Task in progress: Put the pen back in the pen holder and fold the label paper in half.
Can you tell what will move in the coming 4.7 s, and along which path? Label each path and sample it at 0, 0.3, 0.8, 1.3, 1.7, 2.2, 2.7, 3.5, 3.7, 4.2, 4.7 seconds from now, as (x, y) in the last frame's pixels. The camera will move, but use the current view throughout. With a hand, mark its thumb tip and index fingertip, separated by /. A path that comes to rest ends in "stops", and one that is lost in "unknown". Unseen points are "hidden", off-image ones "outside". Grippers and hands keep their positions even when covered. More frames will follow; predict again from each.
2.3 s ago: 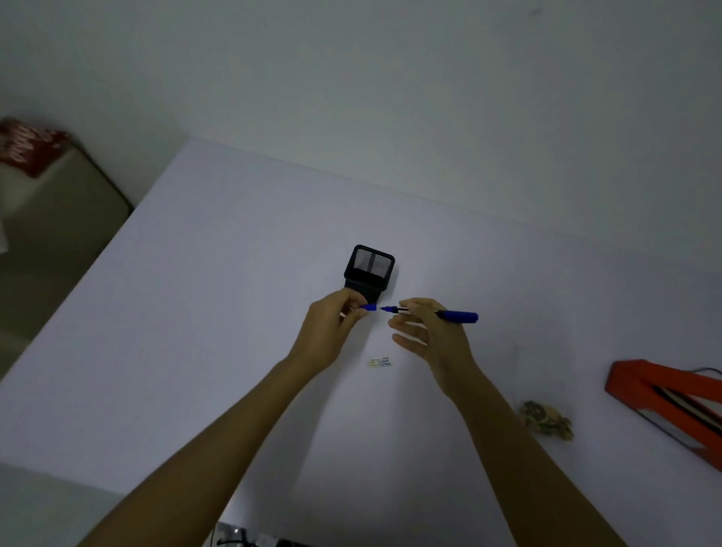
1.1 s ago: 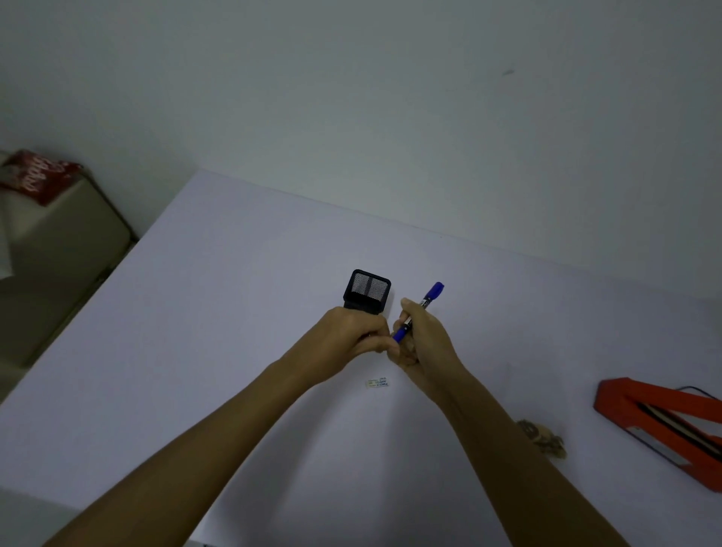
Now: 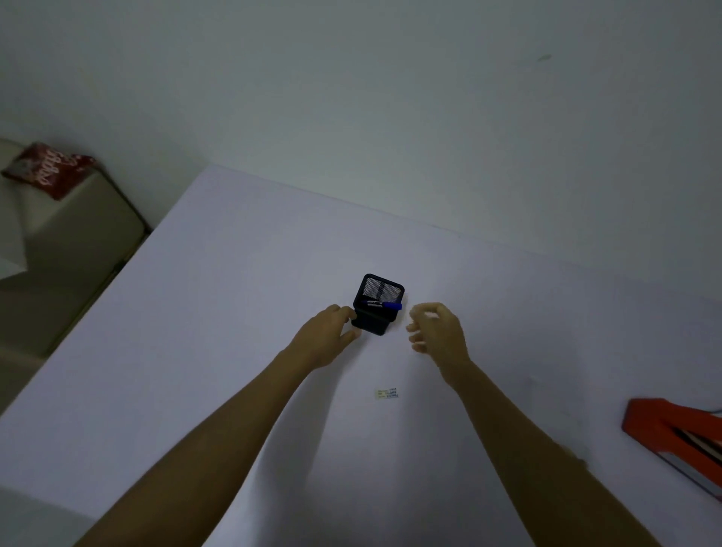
small printed label: (387, 394) (387, 394) (391, 392) (395, 393) (404, 361) (459, 321) (495, 341) (486, 329) (482, 327) (435, 339) (394, 405)
white backing paper strip: hidden hidden hidden hidden hidden hidden hidden hidden hidden (402, 295) (357, 314)
left hand: (358, 328)/(354, 313) (361, 349)/(358, 337) (387, 393)/(378, 373) (386, 393)/(384, 390) (398, 362)/(399, 364) (457, 315)/(457, 303) (497, 334)/(478, 309) (484, 323)/(477, 303) (484, 323)/(474, 300) (395, 303)/(405, 296) (340, 318)/(348, 315)
right hand: (415, 315)/(411, 316) (403, 387)/(414, 390) (398, 390)/(414, 395) (398, 392)/(413, 396) (409, 363)/(403, 363) (454, 317)/(451, 312) (489, 325)/(479, 327) (485, 316)/(471, 321) (479, 313)/(464, 317) (440, 331)/(433, 335) (396, 404)/(398, 413)

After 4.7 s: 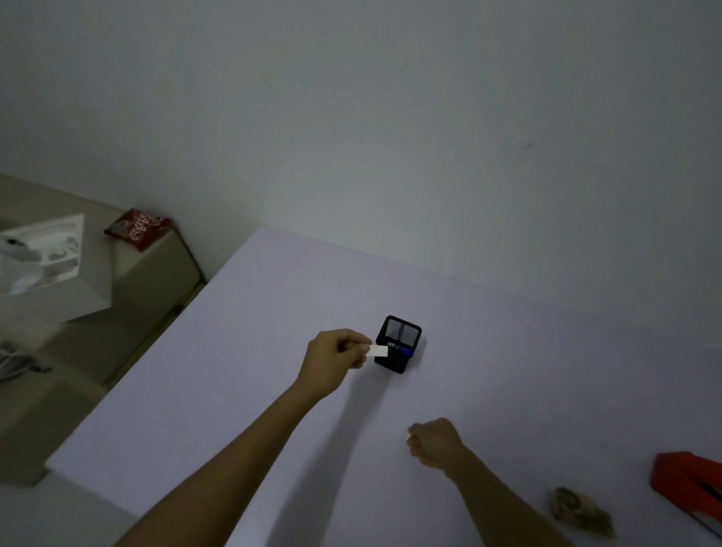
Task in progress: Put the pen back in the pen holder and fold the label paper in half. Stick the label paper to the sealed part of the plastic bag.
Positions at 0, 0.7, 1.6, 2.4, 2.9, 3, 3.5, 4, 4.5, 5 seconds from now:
small printed label: (408, 435) (401, 433) (459, 427) (603, 467) (580, 463) (578, 465) (577, 470) stops
white backing paper strip: (377, 351) (364, 380) (369, 407) stops
left hand: (362, 346)/(368, 344) (346, 372)/(364, 367) (454, 413)/(458, 426) (581, 455)/(588, 460) (575, 454)/(576, 457) (574, 456)/(572, 459) (574, 462)/(567, 465) (573, 465)/(560, 455) (572, 464)/(560, 455) (568, 462)/(559, 453)
right hand: (411, 437)/(412, 444) (406, 432)/(403, 442) (465, 402)/(461, 410) (621, 475)/(620, 476) (595, 467)/(595, 479) (593, 469)/(596, 483) (594, 475)/(599, 483) (592, 476)/(602, 477) (596, 478)/(599, 471) (591, 473)/(600, 470)

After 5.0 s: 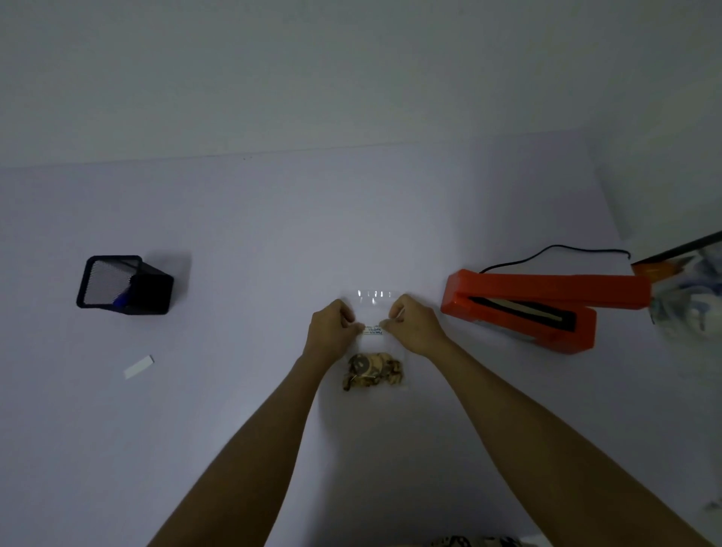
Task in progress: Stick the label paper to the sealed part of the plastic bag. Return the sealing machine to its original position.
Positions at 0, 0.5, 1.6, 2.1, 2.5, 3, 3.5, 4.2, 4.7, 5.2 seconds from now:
small printed label: (372, 330) (372, 331) (366, 328) (314, 240) (307, 226) stops
clear plastic bag with brown contents: (373, 356) (373, 356) (369, 353) (318, 263) (312, 250) stops
red heat sealing machine: (527, 307) (527, 307) (527, 307) (527, 307) (527, 307) (527, 307) (527, 307) (521, 304) (498, 274) (457, 234)
left hand: (362, 325)/(351, 321) (363, 327)/(347, 324) (335, 352)/(336, 327) (287, 262)/(286, 243) (276, 249)/(278, 227) (270, 263)/(262, 240) (321, 347)/(307, 308) (497, 333)/(487, 278) (493, 318)/(477, 266) (459, 269)/(438, 221)
right hand: (385, 324)/(393, 318) (381, 333)/(391, 323) (402, 343)/(397, 322) (347, 249)/(343, 232) (341, 237)/(335, 219) (342, 264)/(349, 237) (390, 375)/(403, 331) (585, 377)/(606, 330) (567, 332)/(579, 279) (531, 276)/(527, 226)

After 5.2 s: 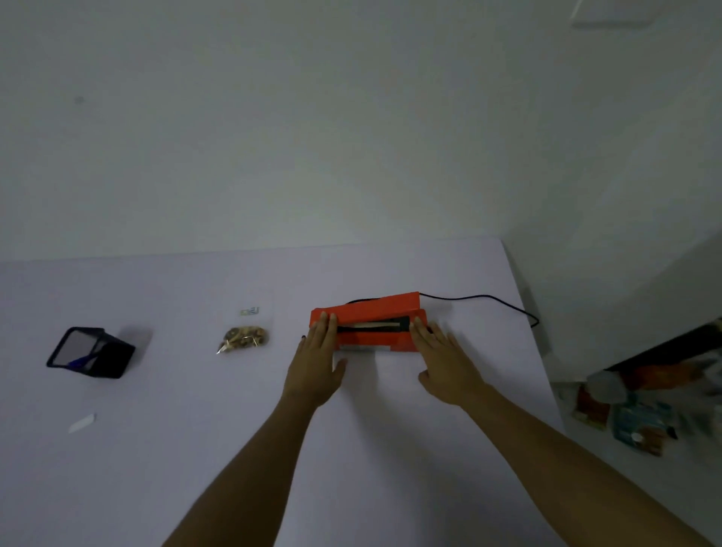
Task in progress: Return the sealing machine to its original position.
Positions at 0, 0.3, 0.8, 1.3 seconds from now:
red heat sealing machine: (370, 324) (364, 309) (359, 301) (360, 298)
left hand: (347, 355)/(328, 312) (347, 337)/(324, 297) (346, 326)/(321, 288) (341, 327)/(320, 288)
right hand: (423, 366)/(417, 319) (414, 349)/(408, 303) (410, 339)/(402, 293) (401, 357)/(398, 310)

